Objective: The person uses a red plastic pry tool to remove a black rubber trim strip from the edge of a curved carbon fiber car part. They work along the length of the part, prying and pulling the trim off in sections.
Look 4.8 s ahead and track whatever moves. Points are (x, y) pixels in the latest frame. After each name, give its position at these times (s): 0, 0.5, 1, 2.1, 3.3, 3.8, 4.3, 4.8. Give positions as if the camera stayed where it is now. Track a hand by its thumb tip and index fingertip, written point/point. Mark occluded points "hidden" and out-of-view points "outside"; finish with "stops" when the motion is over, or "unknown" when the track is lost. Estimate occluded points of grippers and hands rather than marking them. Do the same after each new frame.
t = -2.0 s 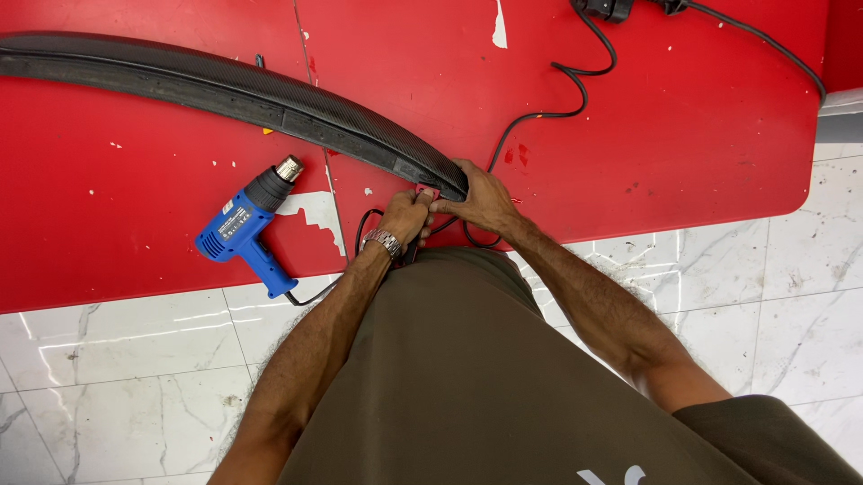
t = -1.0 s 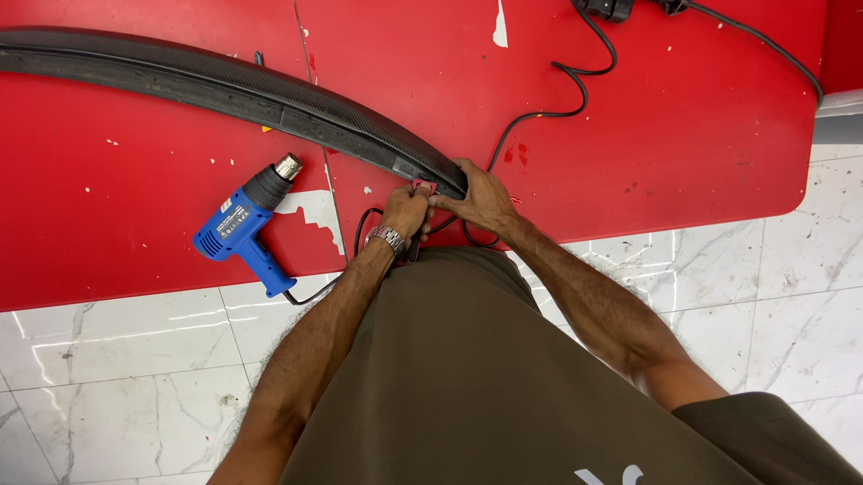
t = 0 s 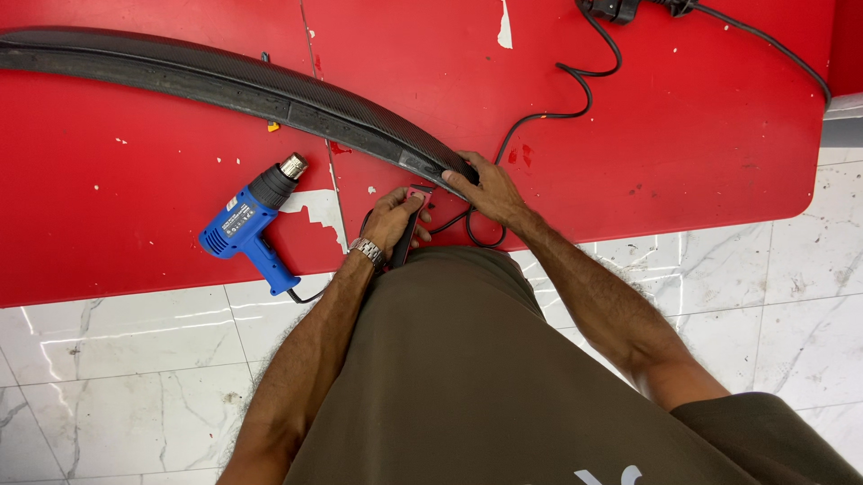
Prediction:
red pry tool with black handle: (413, 212) (432, 214) (436, 212) (434, 197) (433, 196) (436, 199) (403, 192) (388, 200)
left hand: (420, 197)/(426, 200) (440, 203)/(445, 205) (441, 203)/(448, 206) (447, 198)/(441, 192) (440, 193)/(436, 173) (446, 197)/(439, 174) (412, 179)/(410, 184) (395, 187)/(394, 192)
right hand: (446, 169)/(456, 152) (445, 175)/(455, 156) (445, 180)/(456, 150) (455, 180)/(453, 185) (455, 170)/(457, 183) (452, 178)/(457, 179) (446, 190)/(462, 139) (422, 163)/(463, 156)

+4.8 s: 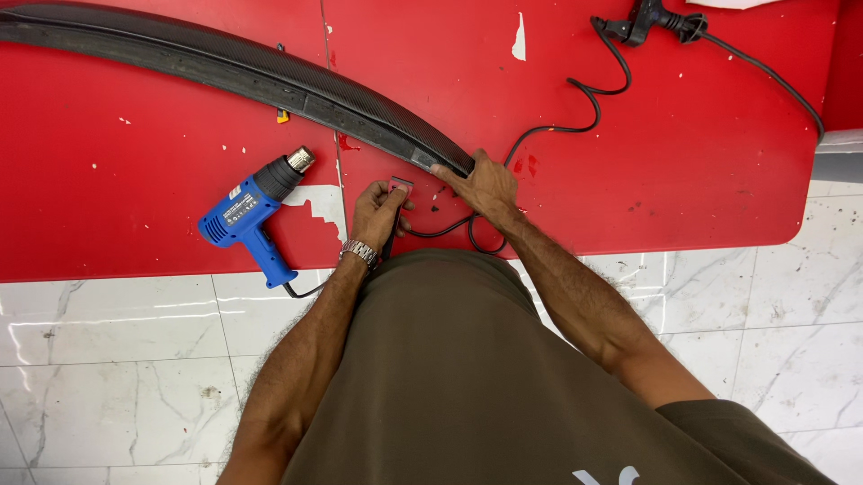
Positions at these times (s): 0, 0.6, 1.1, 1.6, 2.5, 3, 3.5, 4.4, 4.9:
curved black carbon fiber spoiler: (290, 82) (305, 90) (304, 91) (307, 87) (311, 91) (319, 75) stops
right hand: (434, 166)/(473, 162) (460, 180)/(473, 166) (465, 193)/(469, 159) (459, 171)/(481, 169) (494, 176)/(484, 157) (523, 135)/(521, 139) (473, 174)/(475, 169) (472, 161)/(487, 146) (463, 138)/(494, 127)

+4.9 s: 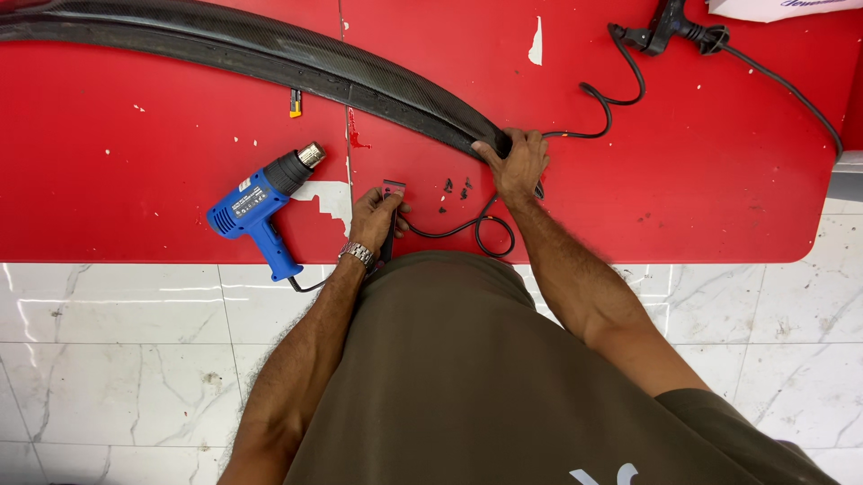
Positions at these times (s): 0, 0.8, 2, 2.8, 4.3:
curved black carbon fiber spoiler: (336, 71) (332, 69) (329, 80) (313, 79) (305, 77)
red pry tool with black handle: (391, 202) (395, 200) (415, 190) (414, 178) (414, 178)
left hand: (401, 193)/(400, 200) (402, 193)/(401, 200) (419, 188)/(407, 179) (489, 163)/(479, 178) (480, 192)/(475, 180)
right hand: (474, 142)/(506, 132) (474, 155)/(504, 137) (477, 181)/(508, 148) (499, 181)/(514, 127) (496, 200)/(505, 129)

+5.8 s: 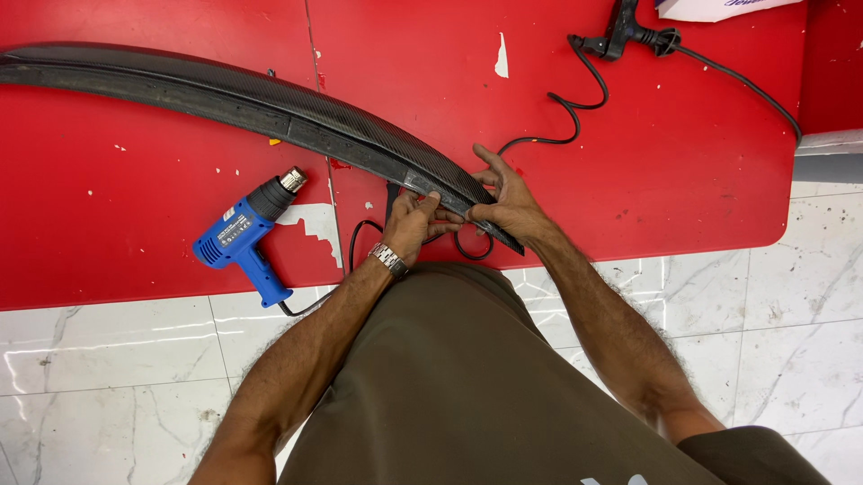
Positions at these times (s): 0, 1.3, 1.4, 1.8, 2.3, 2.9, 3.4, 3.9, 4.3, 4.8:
curved black carbon fiber spoiler: (276, 109) (285, 108) (289, 110) (290, 119) stops
left hand: (433, 194)/(438, 195) (414, 174)/(419, 184) (417, 179)/(423, 191) (419, 185)/(422, 200) stops
right hand: (471, 215)/(476, 149) (470, 217)/(461, 166) (472, 216)/(463, 169) (429, 204)/(449, 191) (458, 218)/(450, 178) (452, 217)/(450, 183) (474, 218)/(468, 167) (458, 209)/(467, 201) (473, 222)/(465, 191) (494, 212)/(483, 185)

